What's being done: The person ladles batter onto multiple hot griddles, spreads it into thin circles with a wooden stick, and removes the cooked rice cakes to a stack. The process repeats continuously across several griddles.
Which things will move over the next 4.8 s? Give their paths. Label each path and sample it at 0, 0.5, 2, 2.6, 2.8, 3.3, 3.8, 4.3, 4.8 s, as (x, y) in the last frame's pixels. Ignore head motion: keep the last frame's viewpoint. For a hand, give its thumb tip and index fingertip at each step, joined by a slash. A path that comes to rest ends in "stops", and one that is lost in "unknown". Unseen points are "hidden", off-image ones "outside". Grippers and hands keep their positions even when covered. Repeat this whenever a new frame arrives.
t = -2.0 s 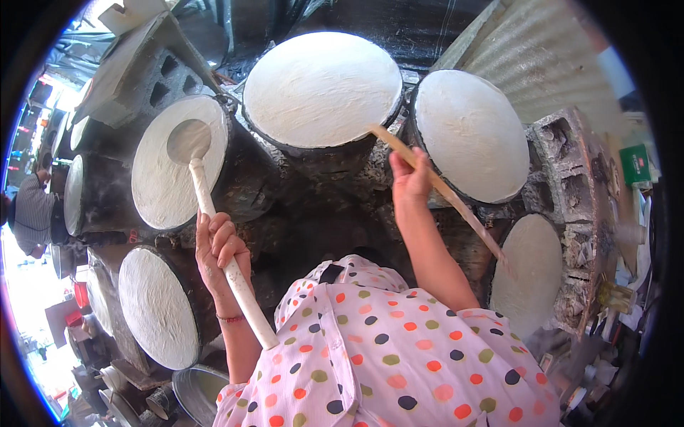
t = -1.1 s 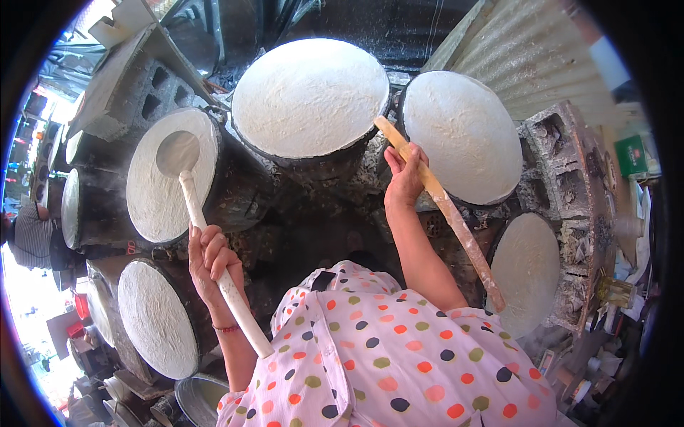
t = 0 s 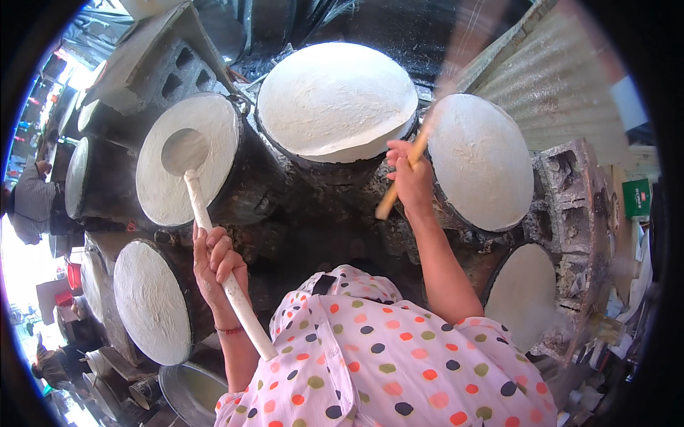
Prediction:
metal ladle with long white handle: (211, 241) (191, 254) (235, 232) (402, 247) (447, 277) (495, 300) (486, 309) (411, 153) (354, 112)
flat wooden spreading stick: (432, 115) (322, 52) outside (586, 393) outside outside (449, 394) (484, 229) (406, 130)
thin round cooked rice cake: (337, 101) (316, 75) (456, 6) (540, 333) (512, 409) outside (467, 423) stops
left hand: (194, 234)/(204, 241) (177, 248)/(185, 248) (221, 224)/(227, 203) (402, 232)/(396, 250) (460, 261)/(444, 277) (504, 290)/(493, 302) (500, 295)/(490, 306) (434, 136)/(421, 107) (362, 112)/(369, 91)
right hand: (395, 154)/(386, 146) (359, 61)/(363, 61) outside/(530, 7) (578, 386)/(576, 387) outside outside outside (472, 265)/(471, 258) (403, 178)/(411, 163)

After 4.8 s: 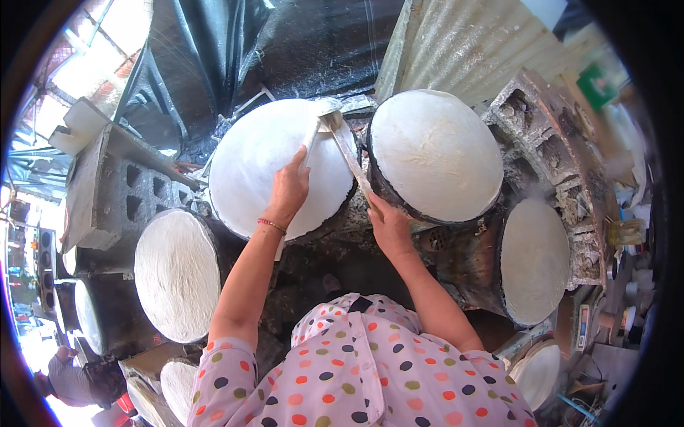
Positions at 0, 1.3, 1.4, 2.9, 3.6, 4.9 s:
metal ladle with long white handle: (298, 173) (227, 198) (221, 205) (214, 261) (240, 279) (216, 353)
flat wooden spreading stick: (353, 165) (283, 166) (285, 168) (281, 185) (284, 192) (261, 259)
left hand: (305, 170)/(302, 147) (231, 196)/(219, 183) (223, 202)/(211, 192) (213, 255)/(204, 250) (243, 273)/(227, 273) (221, 355)/(206, 343)
right hand: (371, 211)/(372, 193) (305, 182)/(304, 171) (317, 177)/(314, 164) (319, 176)/(308, 171) (326, 177)/(316, 175) (263, 264)/(260, 262)

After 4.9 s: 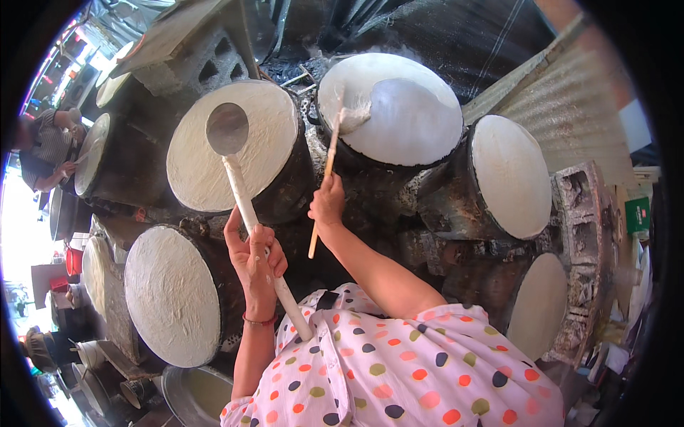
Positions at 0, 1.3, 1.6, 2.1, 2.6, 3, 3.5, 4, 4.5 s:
metal ladle with long white handle: (251, 222) (293, 227) (308, 217) (324, 206) (318, 199) (311, 196) (328, 192) (316, 202) (302, 213)
flat wooden spreading stick: (328, 171) (418, 198) (420, 197) (433, 188) (450, 168) (453, 93) (444, 151) (427, 124) (435, 124)
left hand: (260, 225)/(244, 206) (299, 230)/(284, 204) (315, 222)/(300, 196) (333, 208)/(316, 185) (326, 204)/(310, 182) (321, 204)/(303, 184) (335, 195)/(319, 177) (324, 204)/(308, 185) (310, 218)/(293, 197)
right hand: (329, 176)/(324, 174) (426, 225)/(426, 227) (432, 220)/(430, 223) (452, 217)/(452, 219) (460, 197)/(461, 202) (465, 123)/(460, 119) (439, 153)/(440, 147) (430, 138)/(431, 130) (435, 130)/(436, 123)

